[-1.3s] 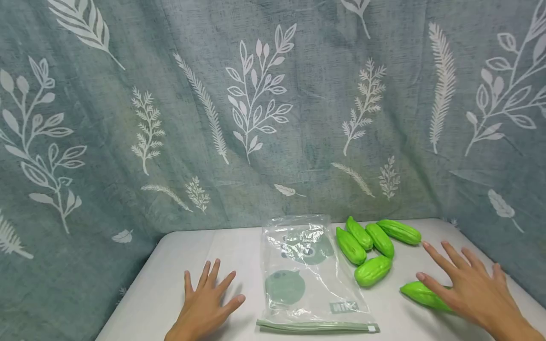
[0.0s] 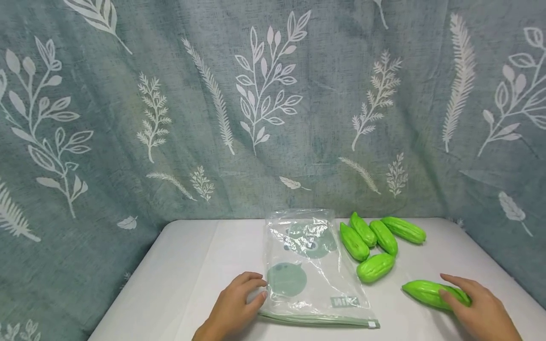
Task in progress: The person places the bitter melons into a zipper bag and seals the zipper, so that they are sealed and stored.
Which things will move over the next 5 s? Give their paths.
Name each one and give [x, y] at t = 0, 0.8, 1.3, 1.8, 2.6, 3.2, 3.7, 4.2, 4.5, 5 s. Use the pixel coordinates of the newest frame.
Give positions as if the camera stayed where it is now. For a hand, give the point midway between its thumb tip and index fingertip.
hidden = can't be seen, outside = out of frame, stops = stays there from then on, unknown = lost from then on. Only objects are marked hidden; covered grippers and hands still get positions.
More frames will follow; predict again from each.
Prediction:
left hand: [273, 284] [290, 307] [290, 307] [290, 304] [293, 302] [290, 293] [288, 298] [285, 287] [289, 282] [293, 274]

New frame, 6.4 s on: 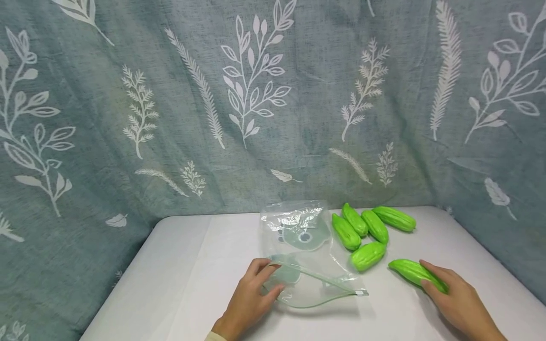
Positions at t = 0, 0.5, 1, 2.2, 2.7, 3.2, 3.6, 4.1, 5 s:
green bitter melon: [418, 275] [418, 275] [418, 275] [409, 268] [397, 258] [381, 242] [375, 248] [372, 248] [341, 233]
right hand: [420, 265] [421, 265] [426, 266] [416, 263] [406, 255] [390, 239] [384, 242] [383, 243] [352, 230]

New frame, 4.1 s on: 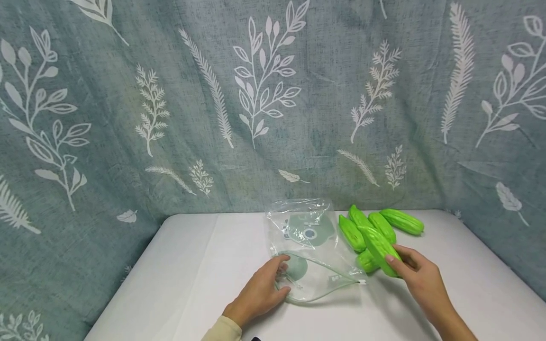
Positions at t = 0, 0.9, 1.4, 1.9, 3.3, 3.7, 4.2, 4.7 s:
green bitter melon: [381, 250] [350, 234] [335, 244] [329, 249] [303, 280] [303, 280] [310, 278] [312, 277]
right hand: [391, 246] [361, 231] [348, 240] [340, 244] [316, 275] [315, 275] [319, 272] [321, 271]

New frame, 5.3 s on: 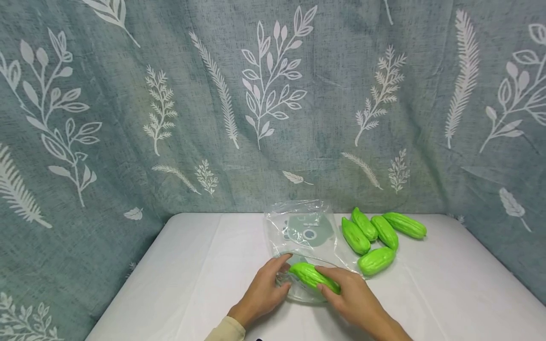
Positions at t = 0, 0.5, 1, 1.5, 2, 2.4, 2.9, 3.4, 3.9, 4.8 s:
green bitter melon: [316, 278] [316, 277] [315, 279] [318, 275] [318, 274] [314, 271] [313, 266] [310, 264] [309, 259] [308, 257]
right hand: [322, 272] [322, 272] [323, 275] [326, 272] [328, 271] [323, 268] [319, 262] [321, 263] [318, 261] [317, 258]

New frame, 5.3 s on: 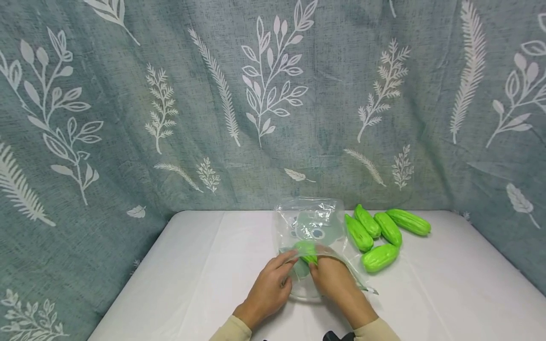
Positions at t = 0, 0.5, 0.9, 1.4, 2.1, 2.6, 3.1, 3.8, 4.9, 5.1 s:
green bitter melon: [308, 252] [306, 250] [308, 243] [309, 238] stops
right hand: [317, 252] [317, 251] [321, 246] [323, 239] [321, 238] [323, 240] [323, 243] [319, 254] [315, 270] [319, 275]

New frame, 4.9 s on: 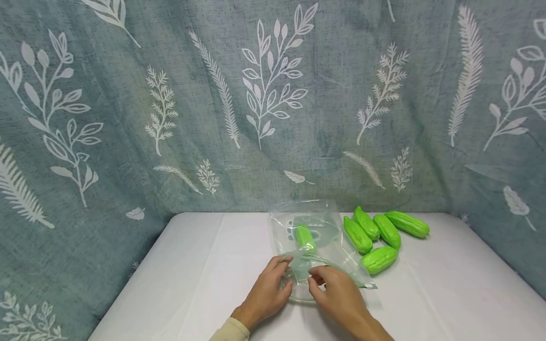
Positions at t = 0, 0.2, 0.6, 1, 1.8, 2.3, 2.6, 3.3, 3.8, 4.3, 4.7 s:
right hand: [315, 272] [318, 277] [335, 272] [359, 262] [387, 255] [397, 254] [395, 255] [391, 250] [390, 245] stops

